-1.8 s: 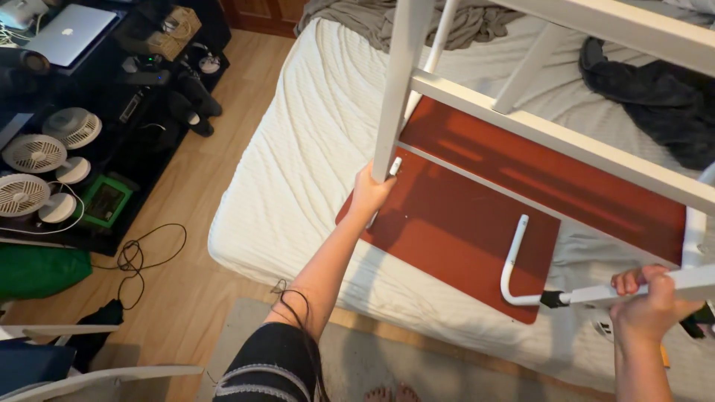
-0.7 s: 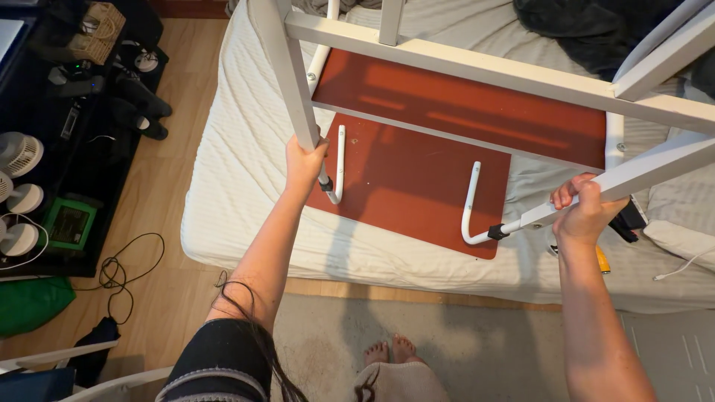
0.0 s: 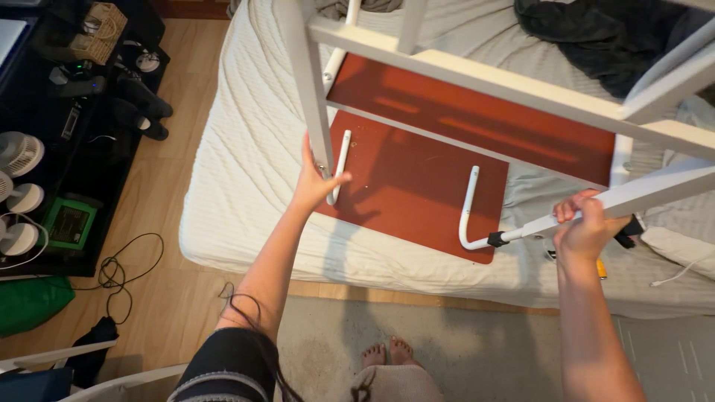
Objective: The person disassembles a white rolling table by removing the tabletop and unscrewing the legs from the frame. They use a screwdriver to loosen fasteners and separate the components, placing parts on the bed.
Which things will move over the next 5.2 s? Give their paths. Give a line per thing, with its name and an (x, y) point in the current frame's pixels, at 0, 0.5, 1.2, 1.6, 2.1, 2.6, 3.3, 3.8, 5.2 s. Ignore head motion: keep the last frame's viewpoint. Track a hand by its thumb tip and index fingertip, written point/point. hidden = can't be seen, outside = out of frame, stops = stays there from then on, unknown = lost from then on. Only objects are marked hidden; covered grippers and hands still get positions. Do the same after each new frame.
white metal table frame with red shelf: (483, 85) (459, 93) (504, 45) (500, 46) (523, 29) outside outside (579, 12) (505, 45)
left hand: (344, 167)/(310, 136) (335, 178)/(323, 164) (324, 181)/(324, 171) (322, 183)/(322, 174) (319, 186)/(319, 175) (317, 194)/(315, 186) (321, 202)/(318, 192) (325, 200)/(321, 195) (329, 204)/(325, 198)
right hand: (584, 197)/(586, 199) (573, 199)/(580, 202) (614, 204)/(618, 209) (635, 209)/(637, 213) (685, 201)/(677, 214) (708, 185)/(708, 195) (631, 158)/(637, 163) (601, 156)/(605, 161) (545, 131)/(549, 131)

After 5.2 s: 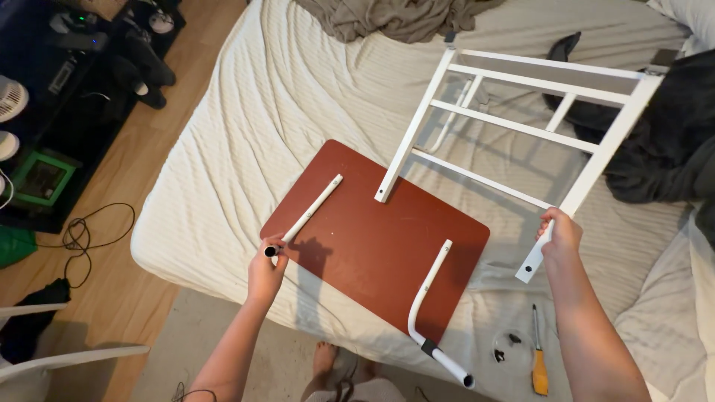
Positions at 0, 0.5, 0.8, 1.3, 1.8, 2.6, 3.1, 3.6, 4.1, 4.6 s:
white metal table frame with red shelf: (514, 128) (537, 135) (522, 143) (515, 153) (514, 159) (506, 154) stops
red tabletop with curved white tubes: (375, 240) (381, 239) (384, 240) (387, 240) (387, 238) (372, 233) (380, 231) (375, 231) (375, 228) (375, 220)
left hand: (283, 250)/(280, 242) (282, 251)/(279, 244) (283, 251)/(279, 243) (282, 250)/(279, 242) (282, 252)/(279, 244) (280, 229)/(278, 223) (279, 220)/(280, 217) (271, 223)/(271, 219) (274, 224)/(274, 221) (279, 224)/(278, 220)
right hand: (545, 212)/(549, 214) (547, 224)/(550, 230) (530, 223)/(532, 228) (514, 228)/(515, 232) (505, 231)/(507, 230) (518, 326)/(514, 321) outside (439, 339)/(447, 330) (451, 315)/(449, 311) (456, 300)/(455, 297)

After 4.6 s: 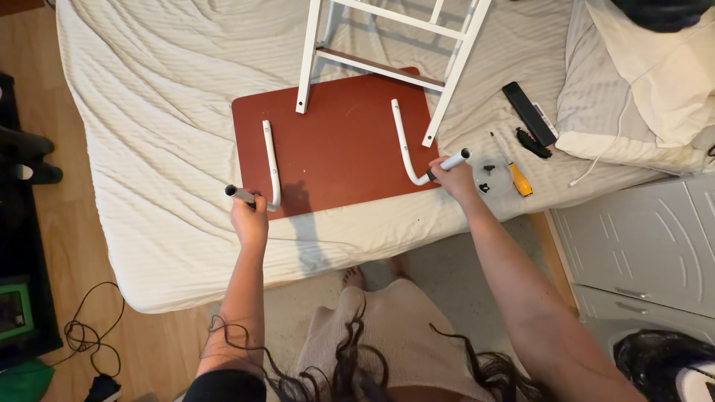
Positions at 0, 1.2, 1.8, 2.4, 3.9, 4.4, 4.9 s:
red tabletop with curved white tubes: (335, 143) (351, 165) (359, 163) (353, 168) (294, 151) (293, 150) (299, 154)
yellow-handled screwdriver: (513, 166) (513, 166) (530, 190) (597, 169) (148, 176) (166, 172) (167, 180)
left hand: (258, 196)/(255, 195) (264, 198)/(257, 196) (267, 201)/(259, 199) (262, 206)/(252, 203) (248, 205)/(242, 210) (250, 210)/(243, 212) (249, 204)/(254, 213)
right hand: (434, 165)/(432, 164) (500, 182)/(508, 175) (519, 177)/(530, 165) (552, 128)/(565, 115) (298, 165)/(291, 152) (281, 168)/(277, 161) (252, 167)/(261, 159)

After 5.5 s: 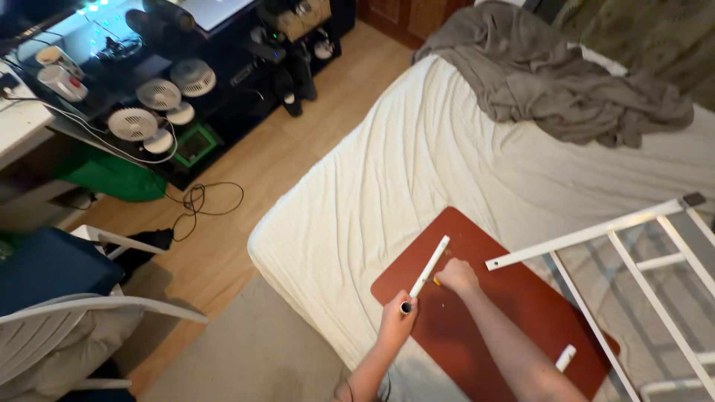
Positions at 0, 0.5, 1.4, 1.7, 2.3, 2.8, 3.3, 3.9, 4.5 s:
left hand: (417, 301)/(408, 307) (412, 285)/(409, 298) (405, 288)/(406, 301) (406, 285)/(406, 299) (413, 284)/(410, 300) stops
right hand: (440, 279)/(446, 278) (440, 282)/(447, 289) (444, 286)/(456, 288) (445, 286)/(456, 288) (437, 280)/(444, 275) (440, 281)/(432, 270) (443, 276)/(444, 271) (448, 269)/(443, 259) (447, 279)/(443, 267)

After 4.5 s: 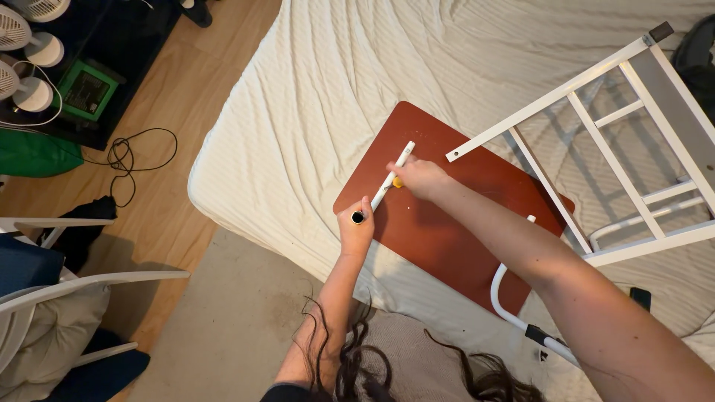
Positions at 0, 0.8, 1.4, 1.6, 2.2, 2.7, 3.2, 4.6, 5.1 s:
right hand: (405, 184)/(399, 173) (411, 187)/(418, 179) (400, 185)/(410, 181) (404, 183)/(405, 177) (404, 183)/(394, 169) (406, 184)/(400, 176) (408, 182)/(414, 174) stops

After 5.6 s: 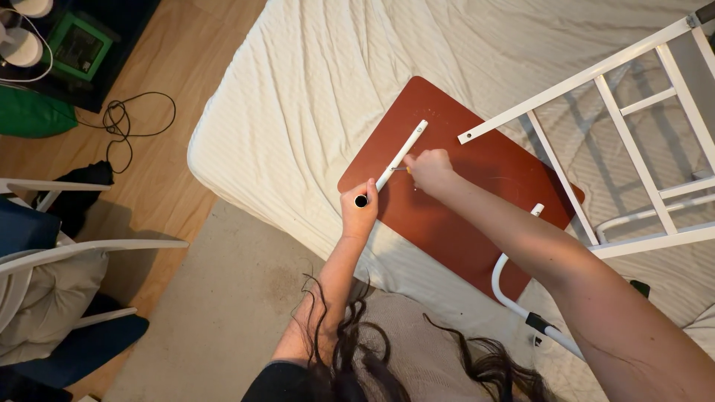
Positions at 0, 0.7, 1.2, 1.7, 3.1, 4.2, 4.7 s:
yellow-handled screwdriver: (408, 169) (414, 167) (431, 184) (425, 175) (439, 178) (431, 182) (431, 182)
right hand: (422, 181)/(421, 163) (431, 169)/(430, 163) (441, 199)/(444, 187) (439, 188)/(440, 176) (453, 195)/(460, 184) (388, 170)/(396, 170) (389, 172)/(398, 172)

